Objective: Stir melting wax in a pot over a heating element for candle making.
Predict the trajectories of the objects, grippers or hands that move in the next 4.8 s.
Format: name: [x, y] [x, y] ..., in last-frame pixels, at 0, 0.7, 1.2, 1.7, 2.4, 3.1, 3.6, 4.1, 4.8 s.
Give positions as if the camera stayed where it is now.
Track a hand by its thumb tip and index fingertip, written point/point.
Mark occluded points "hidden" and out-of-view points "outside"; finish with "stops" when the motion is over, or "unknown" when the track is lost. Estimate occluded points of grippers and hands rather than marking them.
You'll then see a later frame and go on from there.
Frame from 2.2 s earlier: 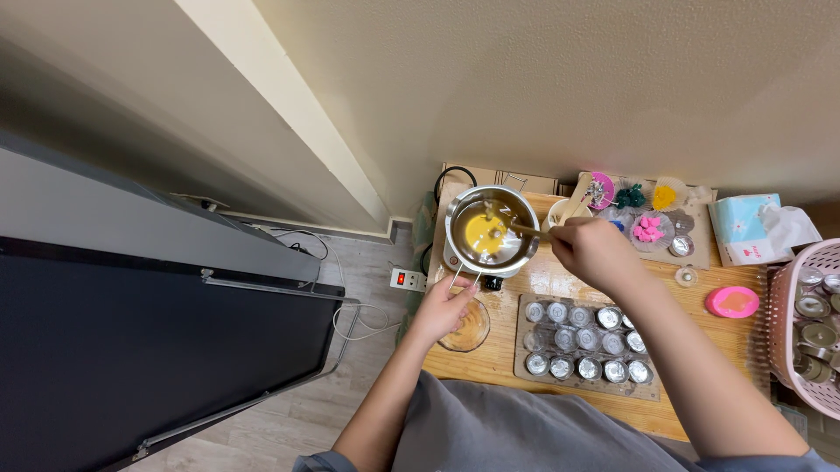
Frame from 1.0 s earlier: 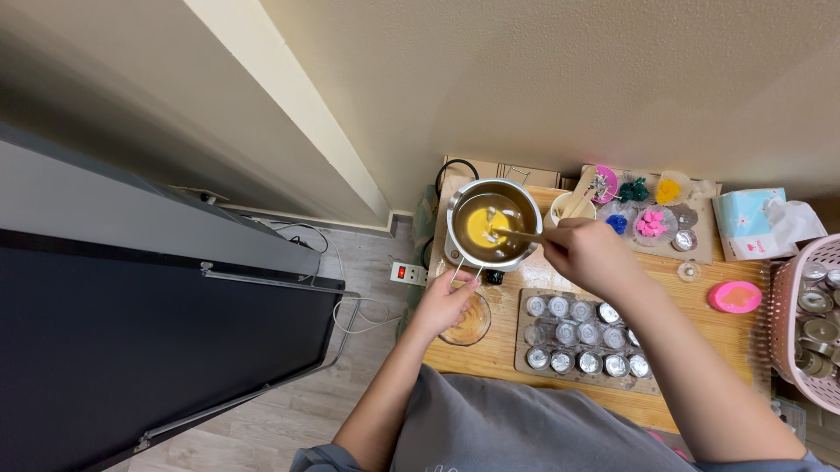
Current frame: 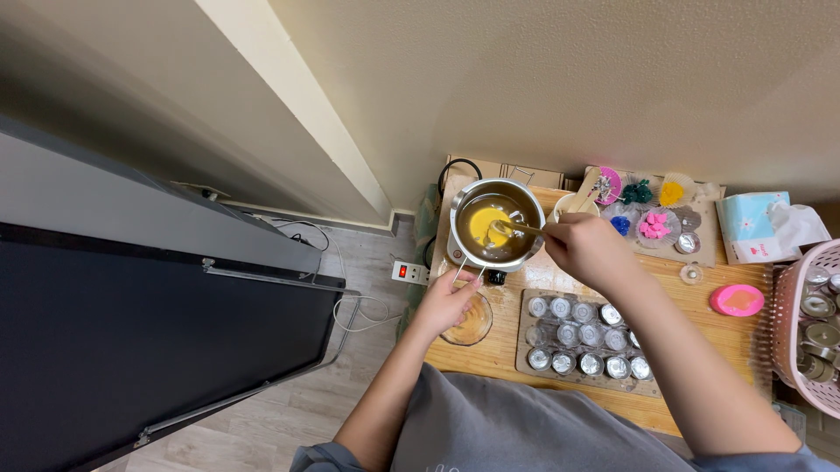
flat wooden stirring stick: [521, 228] [523, 232] [513, 221] [504, 233] [500, 228] [509, 236] [503, 260] [504, 231] [497, 238]
right hand: [546, 241]/[550, 237] [546, 242]/[550, 239] [531, 236]/[529, 230] [524, 251]/[523, 247] [522, 247]/[522, 246] [533, 245]/[537, 240] [531, 272]/[534, 267] [516, 242]/[523, 243] [513, 251]/[517, 247]

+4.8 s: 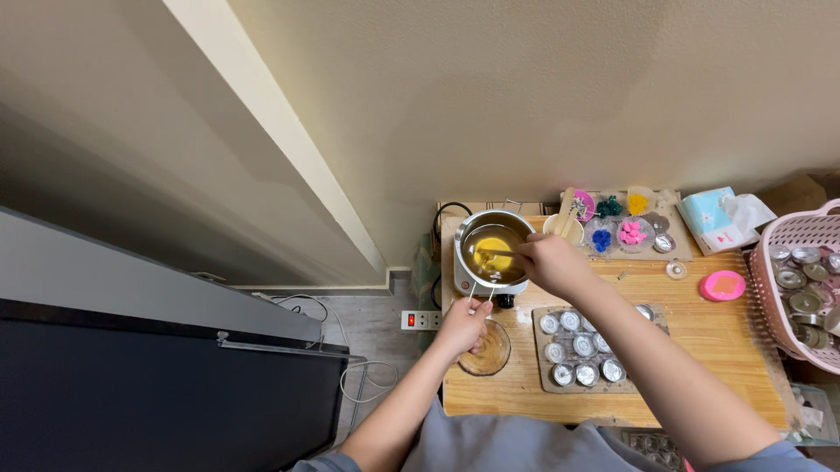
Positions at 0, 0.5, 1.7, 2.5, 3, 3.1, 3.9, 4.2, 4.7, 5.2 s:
flat wooden stirring stick: [500, 253] [506, 268] [510, 262] [512, 252] [513, 248] [513, 261] [496, 258] [499, 233] [528, 253] [514, 237]
right hand: [517, 262]/[519, 259] [526, 275]/[523, 270] [530, 270]/[527, 265] [535, 260]/[534, 258] [534, 261]/[532, 257] [536, 268]/[532, 263] [518, 268]/[517, 265] [513, 236]/[514, 236] [549, 250]/[550, 250] [528, 242]/[529, 243]

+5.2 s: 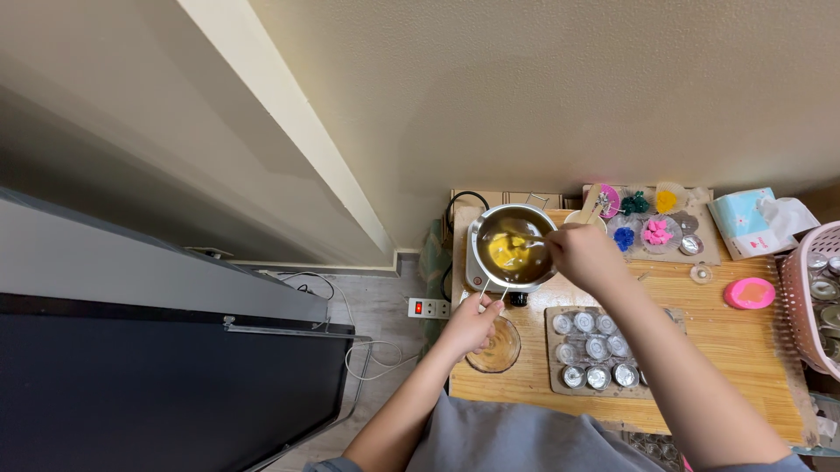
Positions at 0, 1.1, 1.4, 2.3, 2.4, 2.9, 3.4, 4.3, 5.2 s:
flat wooden stirring stick: [532, 239] [528, 246] [524, 261] [534, 268] [519, 261] [546, 242] [515, 248] [531, 237] [552, 252]
right hand: [548, 245]/[547, 245] [550, 258]/[547, 252] [547, 271]/[544, 266] [561, 272]/[559, 271] [546, 272]/[547, 268] [562, 245]/[573, 243] [533, 261]/[543, 260] [550, 247]/[554, 244] [568, 253]/[577, 251]

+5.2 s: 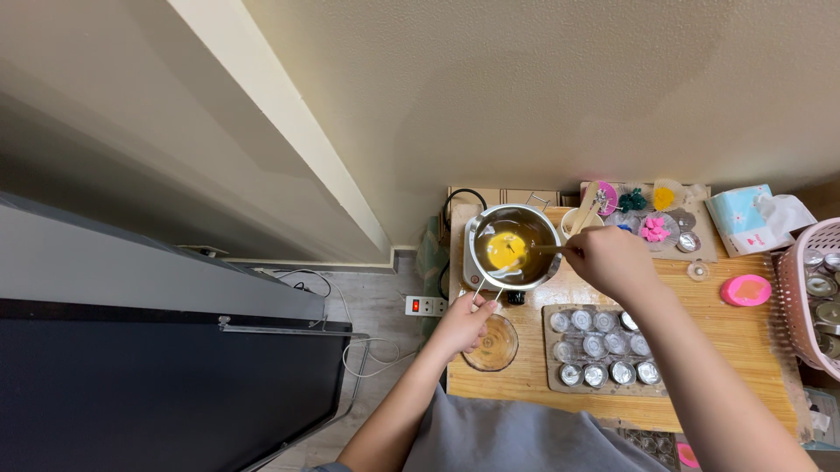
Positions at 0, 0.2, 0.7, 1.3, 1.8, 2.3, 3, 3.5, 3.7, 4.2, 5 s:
flat wooden stirring stick: [547, 249] [531, 270] [543, 248] [540, 249] [537, 243] [519, 240] [535, 247] [531, 258] [527, 262] stops
right hand: [563, 250]/[572, 248] [550, 273]/[556, 269] [562, 252]/[569, 249] [558, 254]/[564, 251] [551, 247]/[563, 248] [540, 252]/[547, 248] [553, 255]/[560, 252] [548, 266]/[556, 263] [550, 268]/[555, 263] stops

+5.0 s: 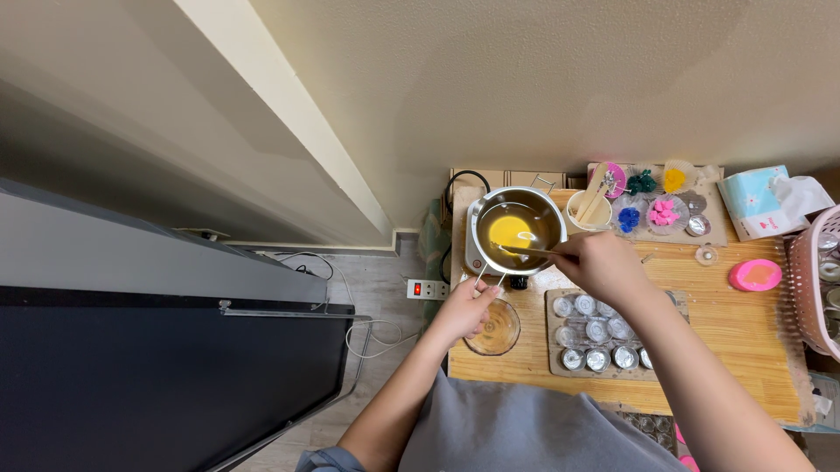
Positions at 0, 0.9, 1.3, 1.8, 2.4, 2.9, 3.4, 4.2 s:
flat wooden stirring stick: [530, 252] [525, 261] [528, 261] [522, 257] [520, 255] [517, 258] [513, 258] [510, 257]
right hand: [552, 259]/[556, 255] [557, 272]/[558, 267] [563, 272]/[563, 268] [566, 271]/[560, 273] [564, 270]/[557, 274] [558, 278]/[551, 285] [549, 283]/[543, 295] [542, 285]/[536, 297]

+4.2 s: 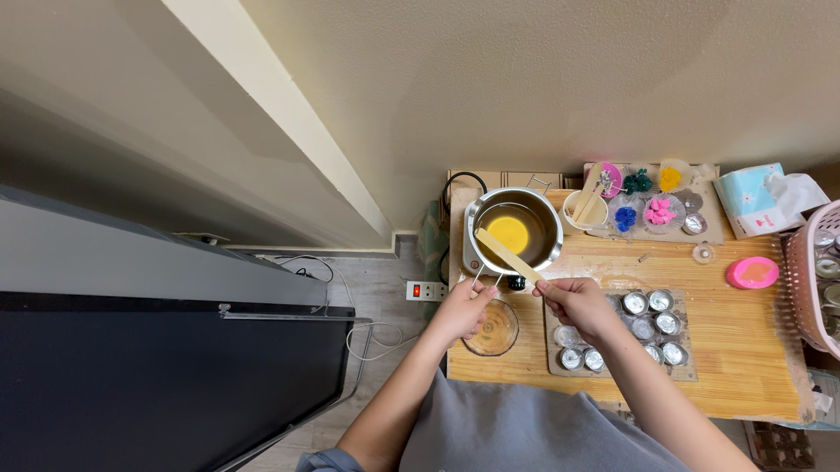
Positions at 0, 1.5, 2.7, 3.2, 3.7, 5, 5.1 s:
flat wooden stirring stick: [508, 256] [503, 252] [639, 194] [629, 203] [603, 222] [524, 260] [523, 260]
right hand: [541, 284]/[534, 296] [529, 287]/[521, 299] [657, 231]/[645, 238] [645, 228]/[647, 234] [632, 243]/[635, 238] [556, 270]/[558, 270] [557, 273]/[558, 273]

